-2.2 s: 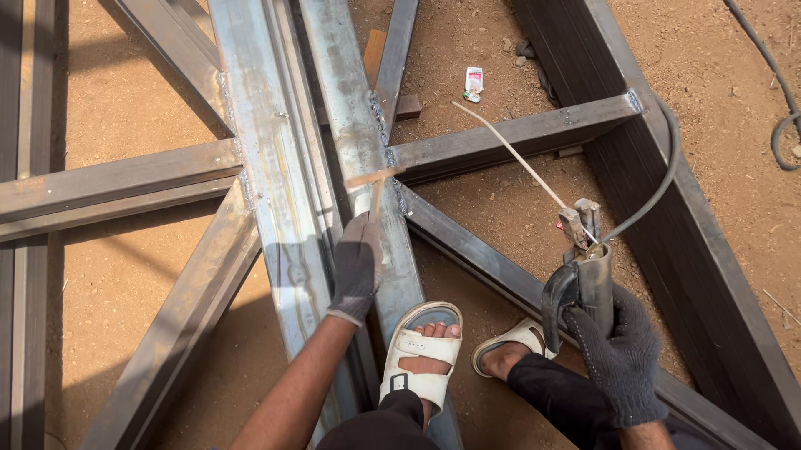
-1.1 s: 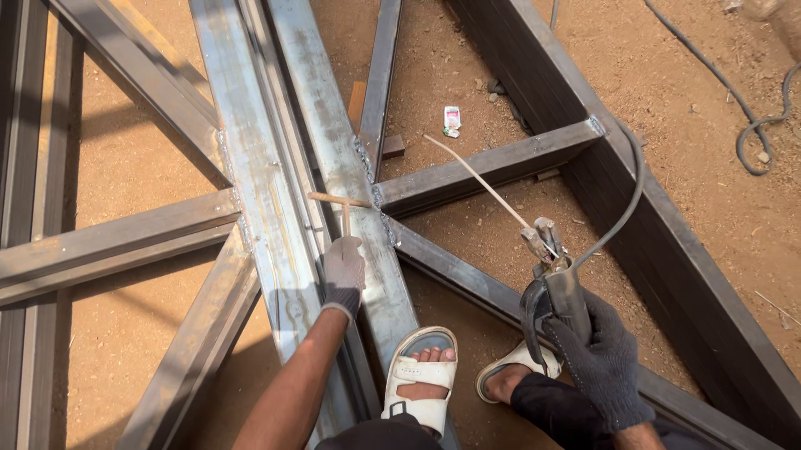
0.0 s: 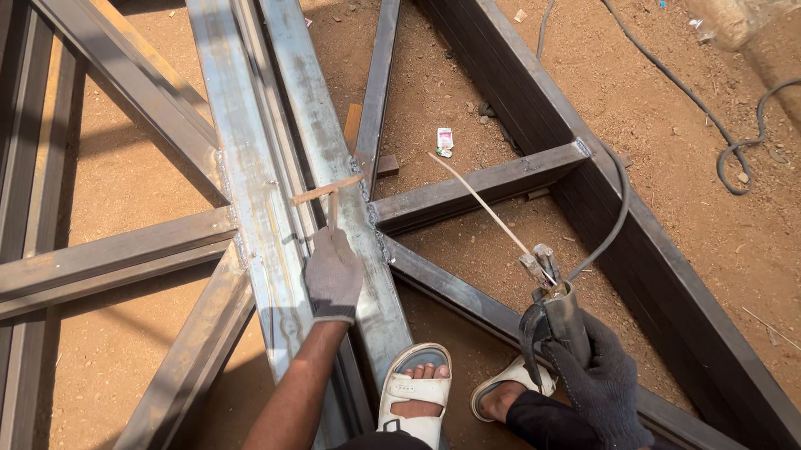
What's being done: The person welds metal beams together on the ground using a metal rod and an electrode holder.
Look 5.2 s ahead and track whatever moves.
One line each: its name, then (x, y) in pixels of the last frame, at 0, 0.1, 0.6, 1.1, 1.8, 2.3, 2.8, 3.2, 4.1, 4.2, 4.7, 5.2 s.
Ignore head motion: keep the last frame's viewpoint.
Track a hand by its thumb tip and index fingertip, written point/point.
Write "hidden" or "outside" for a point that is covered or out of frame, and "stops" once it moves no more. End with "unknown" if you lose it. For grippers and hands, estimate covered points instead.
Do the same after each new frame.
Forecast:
T-shaped metal chipping rod: (333, 206) (357, 215) (326, 216) (334, 245) (333, 197) (327, 176) (346, 187) (338, 196) (337, 203) (335, 212) (341, 209) (354, 214)
electrode holder with welding rod: (561, 304) (558, 302) (562, 304) (551, 310) (563, 309) (558, 316) (557, 318) (549, 308) stops
left hand: (335, 235)/(330, 235) (354, 246)/(344, 254) (333, 241)/(326, 248) (341, 272)/(338, 278) (336, 227)/(332, 243) (327, 198)/(321, 209) (339, 209)/(330, 221) (339, 220)/(330, 233) (333, 227)/(330, 242) (333, 237)/(331, 240) (338, 234)/(331, 251) (348, 234)/(339, 249)

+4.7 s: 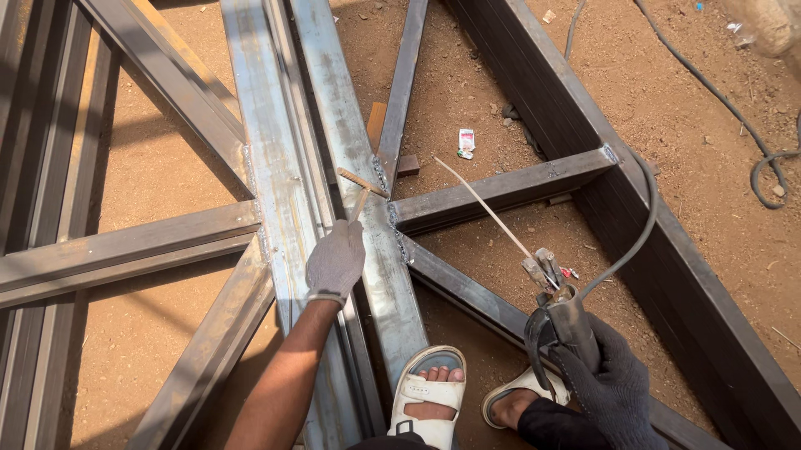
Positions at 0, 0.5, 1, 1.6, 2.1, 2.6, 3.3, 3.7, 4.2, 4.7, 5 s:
T-shaped metal chipping rod: (362, 198) (374, 203) (378, 192) (300, 222) (288, 232) (264, 239) stops
electrode holder with welding rod: (567, 311) (564, 311) (565, 307) (577, 318) (577, 315) (454, 229) (428, 229) stops
left hand: (358, 222)/(351, 238) (368, 222)/(359, 237) (372, 219)/(360, 234) (306, 247)/(311, 254) (311, 262)/(288, 257) (451, 281)/(450, 279) (434, 283)/(401, 274) stops
right hand: (559, 351)/(586, 317) (560, 353)/(584, 318) (560, 356)/(585, 322) (572, 359)/(596, 329) (570, 359)/(596, 327) (452, 274)/(474, 242) (431, 275)/(458, 247) (430, 275)/(461, 245) (429, 276)/(460, 247) (422, 273)/(455, 246) (423, 271)/(451, 242)

